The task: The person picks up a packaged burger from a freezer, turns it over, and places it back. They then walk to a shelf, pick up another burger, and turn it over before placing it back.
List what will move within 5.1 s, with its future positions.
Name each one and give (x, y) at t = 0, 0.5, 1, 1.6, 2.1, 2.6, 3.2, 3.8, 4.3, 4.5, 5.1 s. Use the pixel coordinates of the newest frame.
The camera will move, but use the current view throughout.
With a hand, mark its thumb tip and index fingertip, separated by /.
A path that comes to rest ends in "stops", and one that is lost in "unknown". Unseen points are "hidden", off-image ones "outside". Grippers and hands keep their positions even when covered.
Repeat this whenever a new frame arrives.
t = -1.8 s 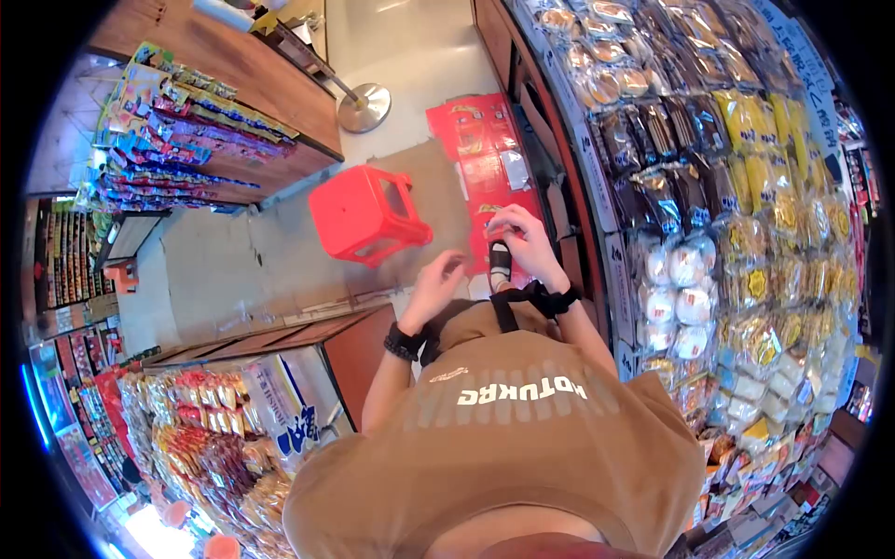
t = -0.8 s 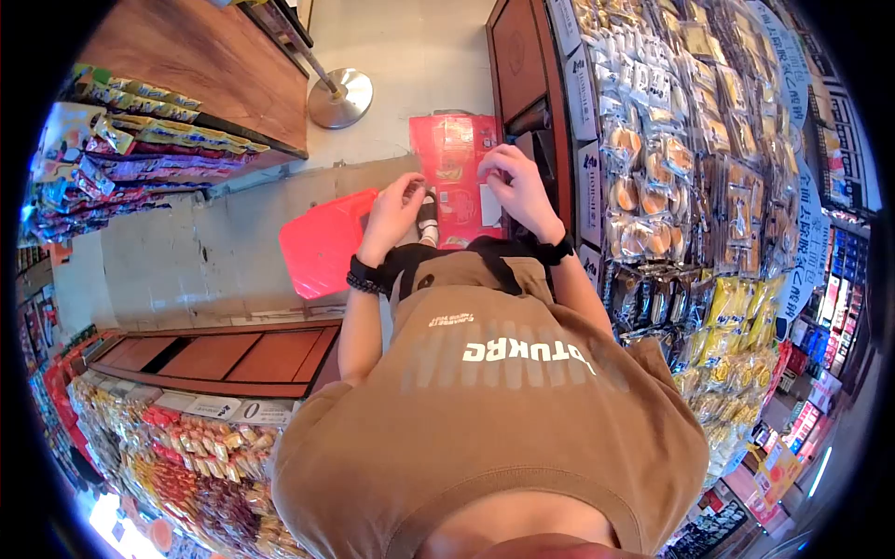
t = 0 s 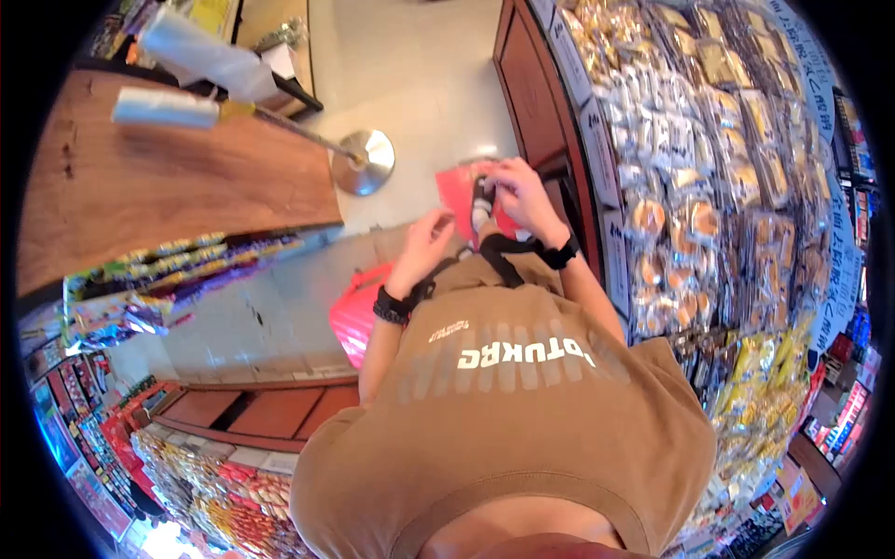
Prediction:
left hand: (452, 222)/(452, 211) (485, 90)/(485, 84) (469, 33)/(470, 33) outside outside outside outside outside outside outside outside
right hand: (497, 188)/(489, 181) (497, 76)/(490, 78) (503, 25)/(496, 24) outside outside outside outside outside outside outside outside

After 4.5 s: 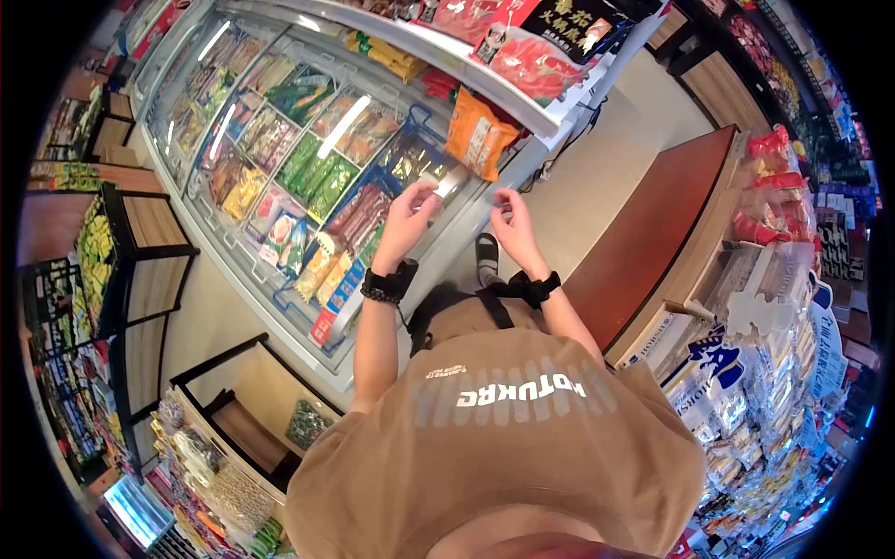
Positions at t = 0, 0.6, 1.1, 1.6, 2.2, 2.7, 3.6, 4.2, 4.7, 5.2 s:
orange packaged burger: (478, 134) (468, 136) (430, 156) (403, 197) (400, 280) (388, 319) (390, 411) (383, 452) (423, 498) (462, 510)
left hand: (435, 196)/(437, 186) (449, 148)/(442, 134) (418, 151)/(416, 152) (377, 211)/(378, 207) (361, 302)/(371, 300) (356, 342)/(366, 335) (389, 445)/(396, 437) (385, 479)/(390, 472) (436, 517)/(435, 510) (486, 520)/(486, 511)
right hand: (489, 209)/(491, 194) (485, 136)/(489, 127) (444, 182)/(434, 173) (445, 181)/(447, 153) (408, 240)/(411, 244) (384, 287)/(397, 285) (356, 382)/(366, 376) (345, 435)/(352, 425) (390, 497)/(394, 487) (436, 523)/(437, 514)

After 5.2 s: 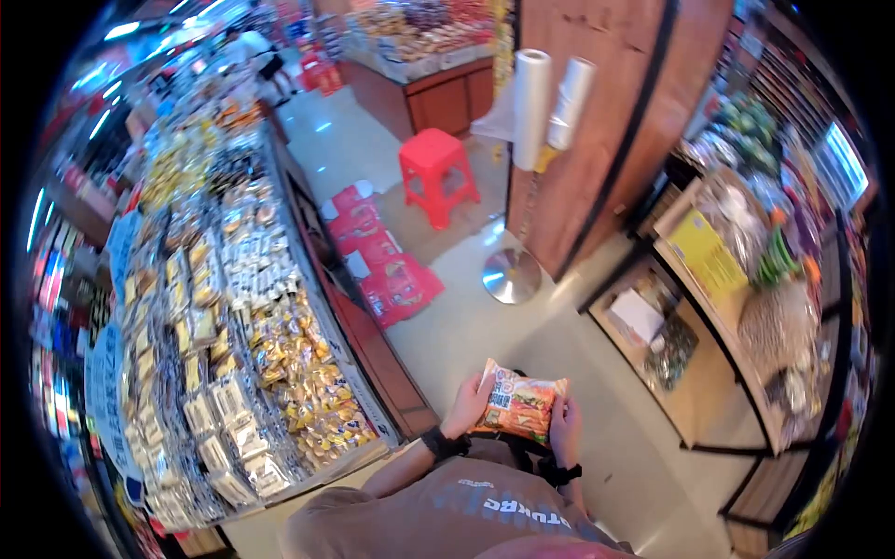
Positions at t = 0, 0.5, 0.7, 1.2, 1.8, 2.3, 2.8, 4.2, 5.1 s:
orange packaged burger: (519, 404) (516, 330) (522, 322) (514, 298) (428, 248) (385, 261) (362, 239) (315, 185) (298, 171)
left hand: (491, 372)/(488, 382) (479, 314)/(480, 326) (489, 304)/(490, 310) (486, 278)/(488, 284) (395, 244)/(399, 249) (351, 259)/(355, 269) (332, 246)/(338, 254) (293, 195)/(297, 198) (277, 182)/(281, 181)
right hand: (558, 392)/(553, 401) (547, 303)/(542, 311) (549, 295)/(540, 305) (539, 278)/(534, 291) (452, 221)/(452, 234) (405, 234)/(409, 247) (375, 212)/(379, 224) (324, 163)/(328, 171) (309, 153)/(308, 160)

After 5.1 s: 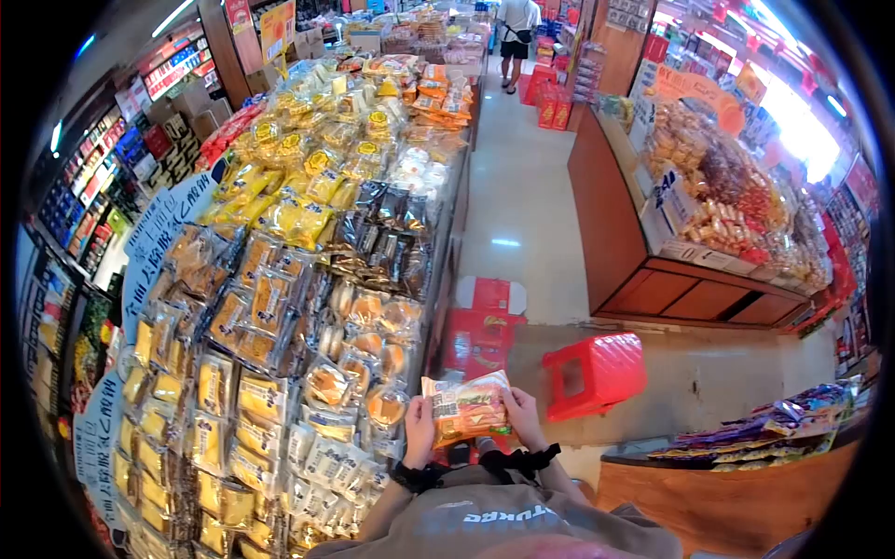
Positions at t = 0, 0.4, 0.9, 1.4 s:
orange packaged burger: (468, 408) (481, 362) (527, 346) (516, 285)
left hand: (426, 395)/(434, 400) (441, 348)/(448, 353) (495, 325)/(500, 332) (484, 270)/(488, 276)
right hand: (503, 388)/(494, 393) (513, 342)/(507, 349) (558, 331)/(553, 342) (545, 271)/(541, 279)

